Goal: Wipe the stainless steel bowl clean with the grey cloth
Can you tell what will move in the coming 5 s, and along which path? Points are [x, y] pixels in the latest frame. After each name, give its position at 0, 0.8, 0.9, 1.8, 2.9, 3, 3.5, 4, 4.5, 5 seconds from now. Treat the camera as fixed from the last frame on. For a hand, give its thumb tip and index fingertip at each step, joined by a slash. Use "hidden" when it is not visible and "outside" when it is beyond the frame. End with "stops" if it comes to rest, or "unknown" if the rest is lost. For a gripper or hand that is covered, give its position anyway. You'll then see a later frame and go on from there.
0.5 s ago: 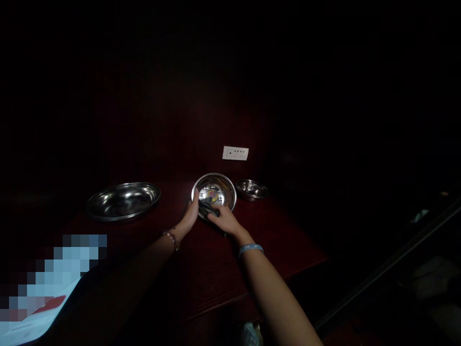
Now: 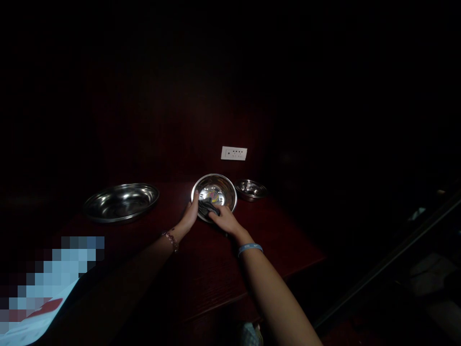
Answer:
left hand: [197, 190]/[205, 195] [204, 194]/[206, 198] stops
right hand: [209, 211]/[203, 210] [209, 213]/[205, 209] [209, 213]/[205, 207] [209, 214]/[203, 195] [208, 214]/[203, 196] [208, 215]/[203, 196] [207, 214]/[203, 196] [206, 216]/[203, 200] [205, 216]/[204, 194] [205, 216]/[204, 194]

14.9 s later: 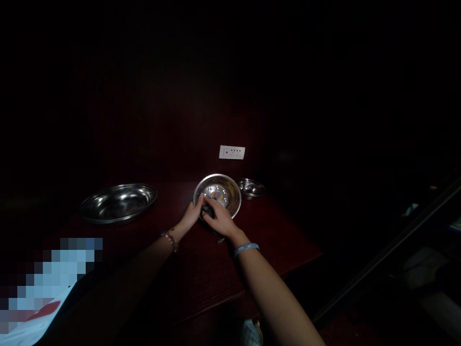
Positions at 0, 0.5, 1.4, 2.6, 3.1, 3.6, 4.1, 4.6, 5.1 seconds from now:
right hand: [202, 213]/[200, 196] [204, 209]/[201, 195] [212, 199]/[211, 198] [214, 199]/[212, 202] stops

